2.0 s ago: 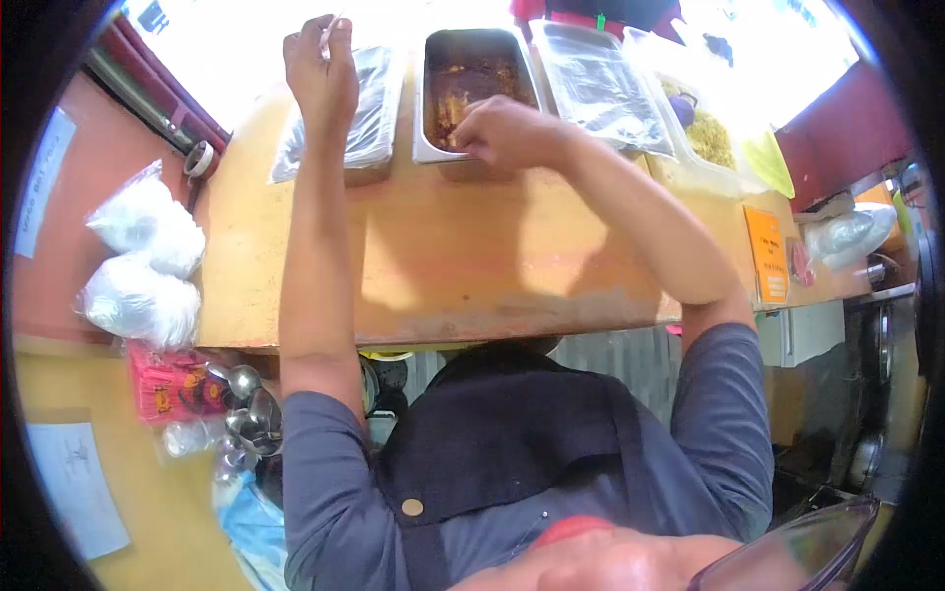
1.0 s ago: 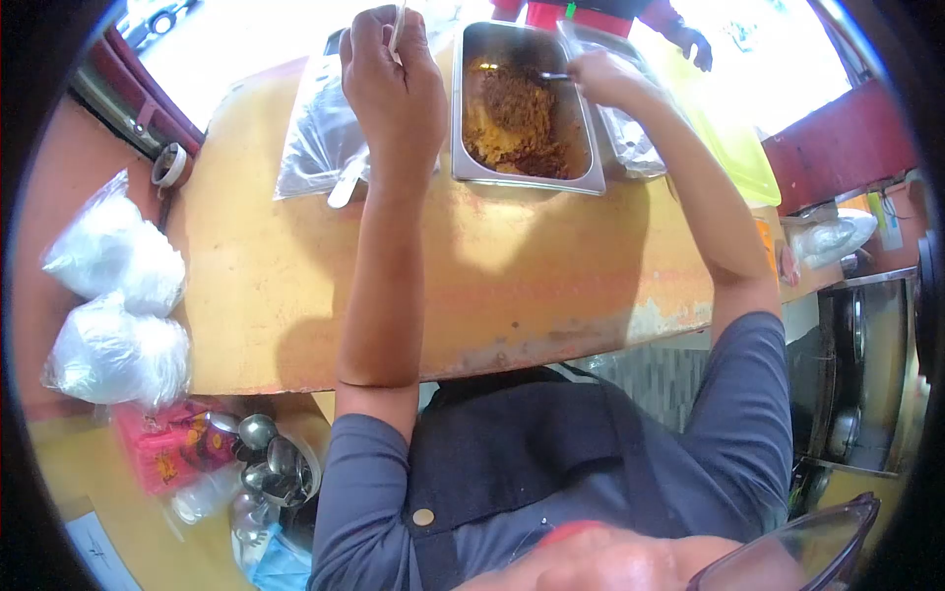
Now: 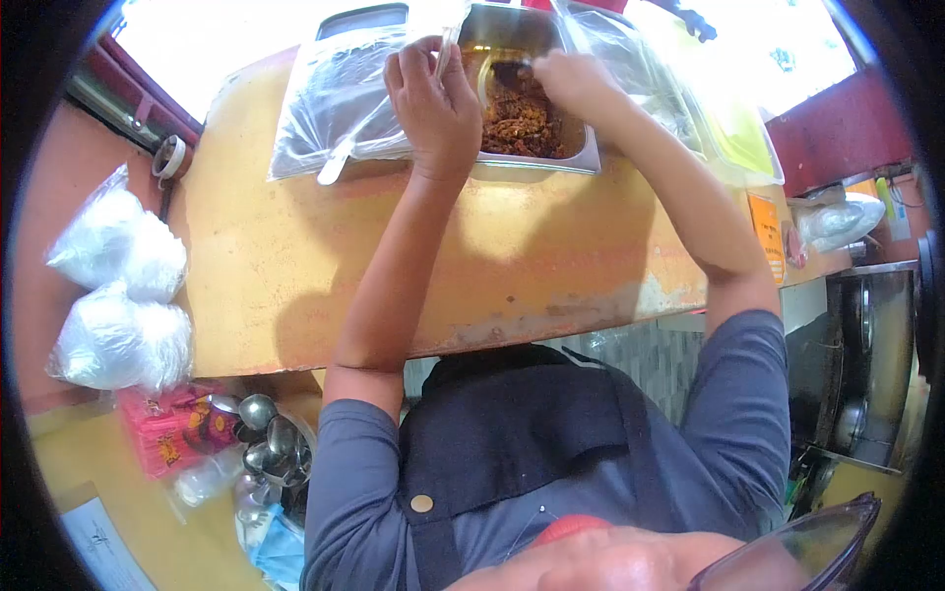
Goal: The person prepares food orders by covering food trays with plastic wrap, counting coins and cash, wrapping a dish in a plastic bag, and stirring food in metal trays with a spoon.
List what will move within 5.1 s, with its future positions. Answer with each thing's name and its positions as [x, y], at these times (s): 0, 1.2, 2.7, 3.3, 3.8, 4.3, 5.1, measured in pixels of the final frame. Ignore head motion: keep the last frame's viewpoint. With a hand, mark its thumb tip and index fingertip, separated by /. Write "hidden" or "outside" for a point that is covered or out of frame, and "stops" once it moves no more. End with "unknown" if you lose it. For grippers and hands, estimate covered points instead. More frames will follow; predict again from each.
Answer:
plastic-wrap tray cover: [440, 24] [429, 29] [425, 31] [425, 30] [423, 28] [416, 23] [433, 14]
metal serving spoon: [517, 71] [526, 50] [561, 120] [522, 70] [494, 50] [511, 76] [506, 114]
left hand: [452, 49]/[442, 51] [440, 69]/[435, 68] [443, 72]/[434, 73] [442, 73]/[431, 77] [442, 74]/[429, 77] [440, 72]/[428, 77] [447, 68]/[426, 69]
right hand: [551, 79]/[548, 78] [560, 64]/[557, 64] [622, 119]/[600, 108] [561, 77]/[553, 71] [531, 67]/[524, 63] [540, 95]/[539, 93] [529, 158]/[525, 154]

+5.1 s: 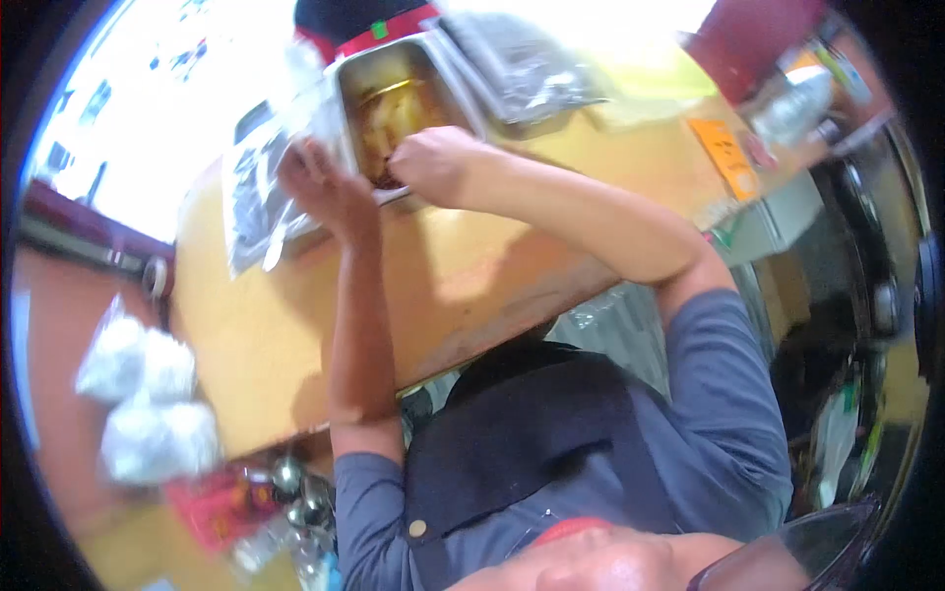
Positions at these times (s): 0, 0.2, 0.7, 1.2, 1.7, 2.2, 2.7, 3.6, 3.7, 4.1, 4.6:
plastic-wrap tray cover: [307, 92] [298, 81] [390, 107] [398, 115] stops
metal serving spoon: [397, 150] [397, 162] [411, 175] [422, 168] stops
plastic-wrap tray cover: [517, 62] [517, 62] [517, 62] [517, 62] [517, 62] [509, 63] [518, 60] [490, 33] [506, 23] [517, 34] [497, 18]
left hand: [317, 141]/[307, 146] [302, 136]/[300, 132] [369, 189]/[378, 173] [382, 205]/[380, 175] [389, 198]/[385, 176] [394, 188]/[384, 154] [538, 165]/[543, 147] [551, 120]/[550, 103] [545, 117]/[543, 100] [537, 123]/[539, 101] [532, 122]/[540, 103]
right hand: [422, 181]/[421, 179] [440, 199]/[420, 183] [437, 209]/[425, 190] [480, 176]/[468, 152] [479, 162]/[478, 151] [560, 101]/[540, 95] [557, 107]/[551, 104] [536, 38]/[534, 37] [569, 28]/[572, 28] [550, 62]/[547, 58] [555, 21]/[558, 18]

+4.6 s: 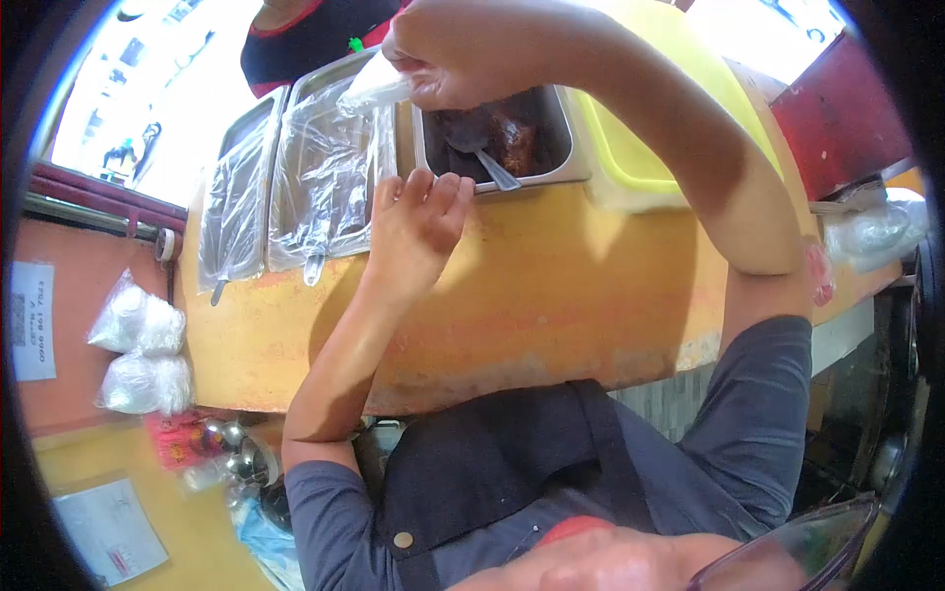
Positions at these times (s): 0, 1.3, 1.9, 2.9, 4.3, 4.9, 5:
plastic-wrap tray cover: [381, 77] [473, 112] [477, 104] [477, 101] [479, 86] stops
plastic-wrap tray cover: [239, 195] [239, 195] [239, 195] [239, 195] [179, 196] [204, 201] [222, 207]
left hand: [449, 210]/[465, 185] [384, 285]/[371, 262] [459, 231]/[445, 189] [363, 304]/[345, 264] [194, 283]/[187, 272] stops
right hand: [437, 88]/[465, 71] [538, 197]/[517, 181] [544, 202]/[532, 175] [521, 207]/[510, 191] [158, 246]/[161, 231] [196, 253]/[190, 244] [224, 264]/[213, 251]

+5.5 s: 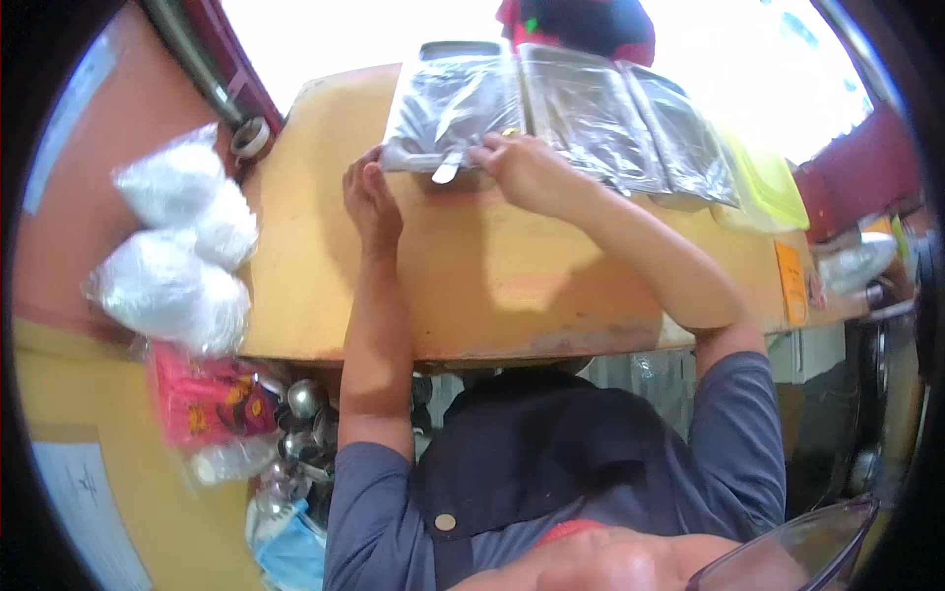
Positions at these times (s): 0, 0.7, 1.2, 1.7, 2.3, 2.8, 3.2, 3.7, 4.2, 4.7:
left hand: [378, 161]/[380, 147] [426, 189]/[410, 165] [865, 370]/[873, 346] [848, 414]/[852, 405] [769, 589]/outside outside outside outside outside outside
right hand: [496, 172]/[477, 154] [732, 363]/[742, 341] [784, 462]/[785, 456] [761, 522]/[761, 522] [702, 589]/outside outside outside outside outside outside

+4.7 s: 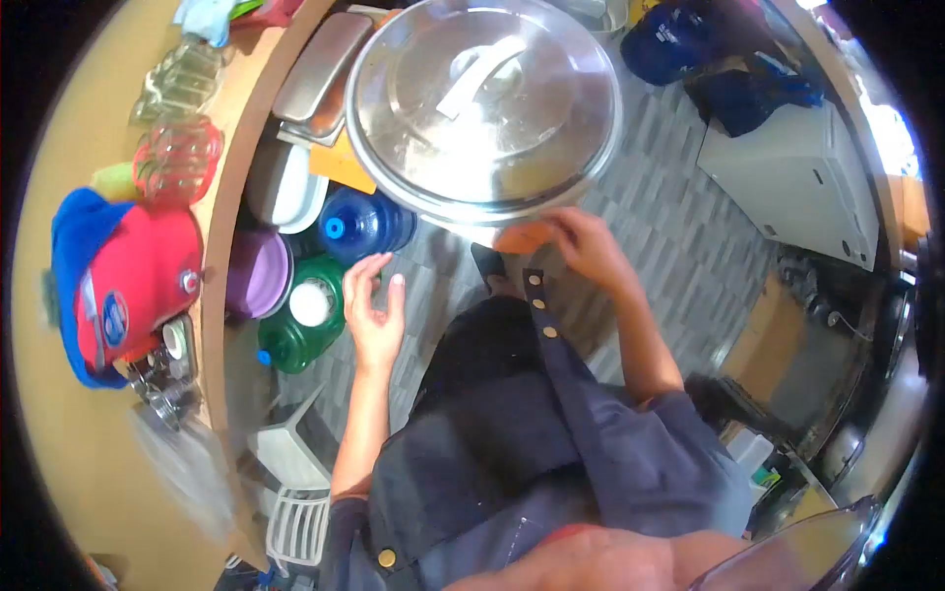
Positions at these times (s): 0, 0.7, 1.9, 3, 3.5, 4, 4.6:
left hand: [398, 279]/[389, 259] [502, 131]/[508, 115] [580, 48]/[582, 40] [549, 34]/[552, 24] [545, 84]/[554, 56] [667, 442]/[688, 441] outside
right hand: [553, 229]/[546, 214] [602, 169]/[597, 158] [634, 193]/[630, 184] [564, 325]/[566, 311] [533, 407]/[536, 390] [541, 502]/[548, 493] outside

